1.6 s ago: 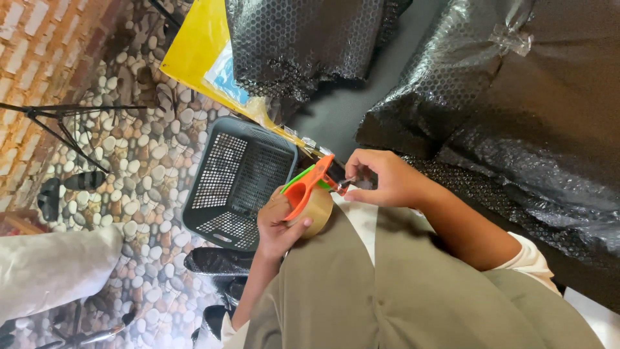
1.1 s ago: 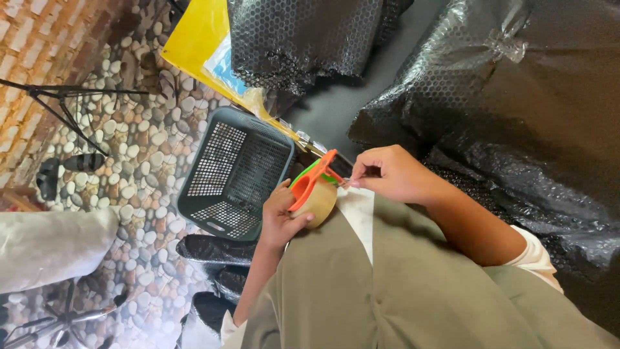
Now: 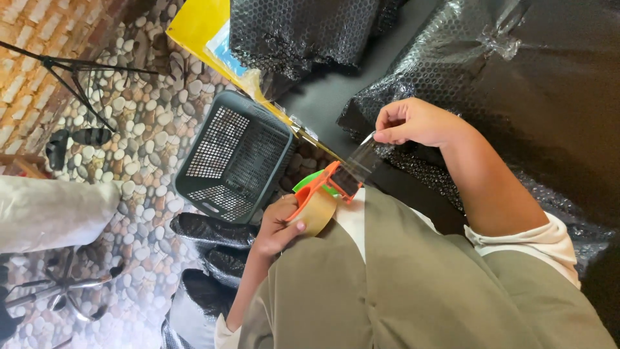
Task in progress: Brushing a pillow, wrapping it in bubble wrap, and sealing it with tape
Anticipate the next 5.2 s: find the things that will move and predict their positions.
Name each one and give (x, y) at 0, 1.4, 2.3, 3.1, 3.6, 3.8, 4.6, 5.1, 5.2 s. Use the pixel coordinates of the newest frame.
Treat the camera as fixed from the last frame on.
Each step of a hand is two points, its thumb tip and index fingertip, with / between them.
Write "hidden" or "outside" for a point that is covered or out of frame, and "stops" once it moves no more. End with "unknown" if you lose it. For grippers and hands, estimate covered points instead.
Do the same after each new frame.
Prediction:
orange tape dispenser with tape roll: (317, 201) (264, 195) (274, 183) (287, 185) (297, 192) (294, 194) (285, 198) (284, 204) (283, 203)
clear tape strip: (361, 158) (325, 155) hidden hidden (322, 152) stops
clear tape strip: hidden hidden hidden hidden hidden hidden (333, 174) (323, 163) (323, 162)
left hand: (305, 225)/(289, 230) (253, 226)/(250, 234) (269, 213)/(262, 220) (284, 211)/(270, 218) (296, 211)/(281, 220) (294, 212)/(278, 222) (284, 226)/(267, 227) (266, 231)/(257, 235) (266, 225)/(259, 234)
right hand: (376, 140)/(380, 136) (329, 151)/(333, 148) (293, 146)/(281, 146) (308, 151)/(310, 150) (334, 171)/(330, 168) (328, 200)/(324, 174) (352, 163)/(352, 159) (327, 149)/(329, 144) (325, 149)/(327, 144)

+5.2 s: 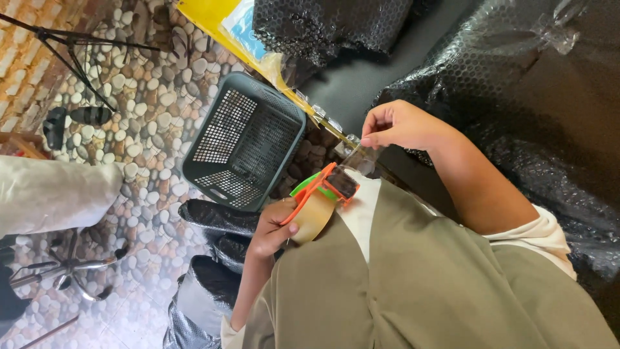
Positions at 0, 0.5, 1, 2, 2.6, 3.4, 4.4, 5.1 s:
orange tape dispenser with tape roll: (316, 203) (304, 194) (305, 182) (309, 190) (305, 191) (295, 174) (338, 196) (401, 239)
clear tape strip: (359, 160) (351, 155) (353, 141) (335, 167) (335, 170) (364, 165) (377, 160) (376, 164)
left hand: (300, 226)/(289, 233) (303, 223)/(294, 225) (290, 200)/(292, 206) (299, 224)/(289, 223) (294, 221)/(282, 219) (281, 196)/(269, 197) (323, 217)/(308, 214) (382, 263)/(364, 255)
right hand: (363, 146)/(365, 140) (365, 130)/(368, 125) (367, 116)/(369, 110) (340, 158)/(342, 156) (341, 163)/(343, 161) (373, 154)/(374, 149) (408, 158)/(405, 152) (451, 221)/(444, 215)

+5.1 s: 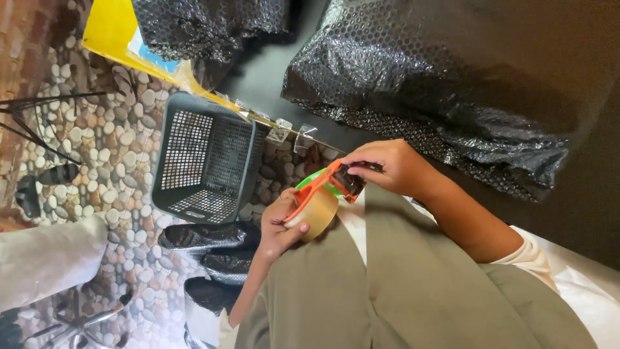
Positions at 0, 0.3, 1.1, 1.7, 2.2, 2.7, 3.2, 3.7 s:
orange tape dispenser with tape roll: (318, 200) (336, 209) (348, 211) (344, 213) (343, 212) (341, 220) (287, 222) (284, 196)
clear tape strip: hidden hidden (381, 200) (398, 172) (366, 175) (345, 162) (326, 152) (325, 153)
left hand: (309, 228)/(296, 226) (328, 235)/(314, 234) (346, 246)/(330, 232) (337, 249)/(319, 239) (335, 247)/(314, 241) (340, 263)/(325, 259) (286, 252)/(282, 256) (282, 217)/(270, 232)
right hand: (351, 167)/(345, 164) (370, 176)/(369, 175) (387, 201)/(390, 192) (410, 159)/(411, 151) (366, 174)/(361, 164) (351, 189)/(349, 184) (330, 148)/(328, 133) (326, 146)/(341, 118)

